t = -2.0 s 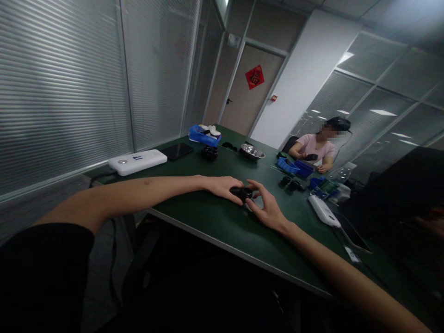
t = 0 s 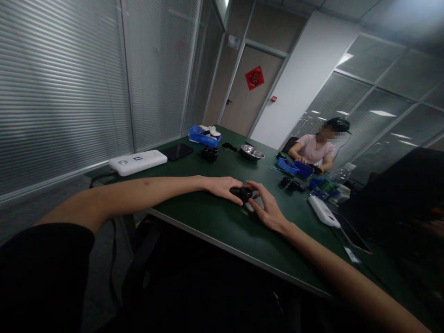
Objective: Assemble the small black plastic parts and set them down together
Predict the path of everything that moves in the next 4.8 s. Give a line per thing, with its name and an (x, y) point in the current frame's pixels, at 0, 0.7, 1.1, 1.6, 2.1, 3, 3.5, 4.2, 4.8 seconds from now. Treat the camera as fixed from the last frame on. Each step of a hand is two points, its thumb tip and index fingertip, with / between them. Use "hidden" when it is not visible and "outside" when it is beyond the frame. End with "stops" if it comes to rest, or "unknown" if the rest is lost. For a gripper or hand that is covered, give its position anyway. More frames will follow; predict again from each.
right hand: (250, 199)/(247, 183) (248, 199)/(246, 190) (249, 199)/(247, 195) (248, 200)/(245, 195) stops

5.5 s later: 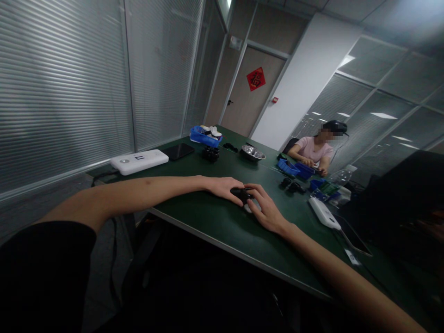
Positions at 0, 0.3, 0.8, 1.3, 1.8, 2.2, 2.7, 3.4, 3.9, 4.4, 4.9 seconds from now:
right hand: (249, 201)/(243, 196) (251, 201)/(243, 196) (251, 200)/(243, 196) (251, 201)/(243, 195) (249, 201)/(244, 195) (248, 200)/(246, 193) (249, 200)/(246, 193) (247, 200)/(247, 190) (248, 200)/(248, 186) (248, 201)/(248, 184) (247, 200)/(250, 181)

